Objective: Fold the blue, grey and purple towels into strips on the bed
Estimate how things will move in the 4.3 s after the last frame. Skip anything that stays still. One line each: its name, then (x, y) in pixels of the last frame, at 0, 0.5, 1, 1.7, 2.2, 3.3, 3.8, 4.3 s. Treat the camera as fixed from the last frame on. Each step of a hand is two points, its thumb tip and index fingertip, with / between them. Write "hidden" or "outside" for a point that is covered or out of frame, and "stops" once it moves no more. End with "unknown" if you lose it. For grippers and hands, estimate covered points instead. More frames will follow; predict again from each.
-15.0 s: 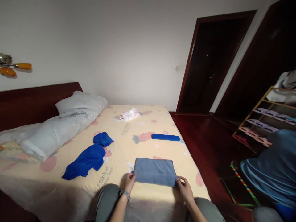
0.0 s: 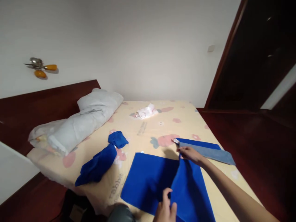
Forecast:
large blue towel: (171, 184) (150, 184) (149, 183) outside outside (184, 192) (183, 191) (185, 195)
right hand: (177, 149)/(177, 151) (139, 154)/(137, 155) (136, 154)/(136, 153) outside/(264, 210) outside/(281, 212) outside unknown

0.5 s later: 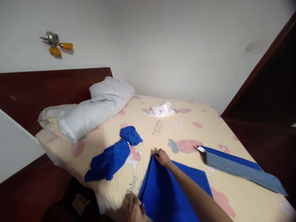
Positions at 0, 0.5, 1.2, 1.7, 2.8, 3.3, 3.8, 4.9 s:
large blue towel: (170, 194) (171, 194) hidden outside (224, 220) (220, 217) outside (221, 214)
left hand: (140, 205)/(141, 205) (140, 203)/(143, 205) outside outside/(219, 199) outside outside outside (182, 217)/(179, 216)

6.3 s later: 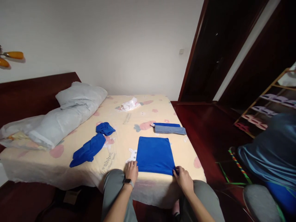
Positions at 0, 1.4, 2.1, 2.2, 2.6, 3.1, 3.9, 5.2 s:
left hand: (136, 166)/(138, 163) (136, 166)/(135, 171) (136, 170)/(137, 169) (136, 170)/(138, 168) (138, 177)/(144, 170) (137, 166)/(138, 165) (136, 165)/(137, 164) (136, 169)/(141, 163)
right hand: (175, 169)/(177, 169) (175, 169)/(175, 171) (176, 173)/(177, 173) (177, 174)/(175, 172) (178, 181)/(171, 172) (176, 168)/(174, 166) (175, 169)/(175, 168) (176, 174)/(169, 165)

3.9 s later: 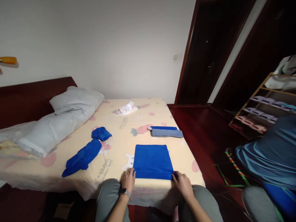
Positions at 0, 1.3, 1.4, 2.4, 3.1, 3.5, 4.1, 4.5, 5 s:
left hand: (134, 172)/(135, 171) (133, 176)/(138, 169) (133, 174)/(137, 170) (135, 169)/(134, 169) (132, 173)/(133, 166) (151, 185)/(154, 172) (134, 179)/(140, 170) (134, 169)/(135, 167) (135, 169)/(133, 165)
right hand: (173, 174)/(173, 173) (175, 179)/(167, 170) (175, 178)/(168, 170) (173, 172)/(171, 171) (173, 174)/(173, 172) (160, 185)/(154, 173) (175, 180)/(166, 171) (173, 171)/(172, 168) (173, 170)/(172, 168)

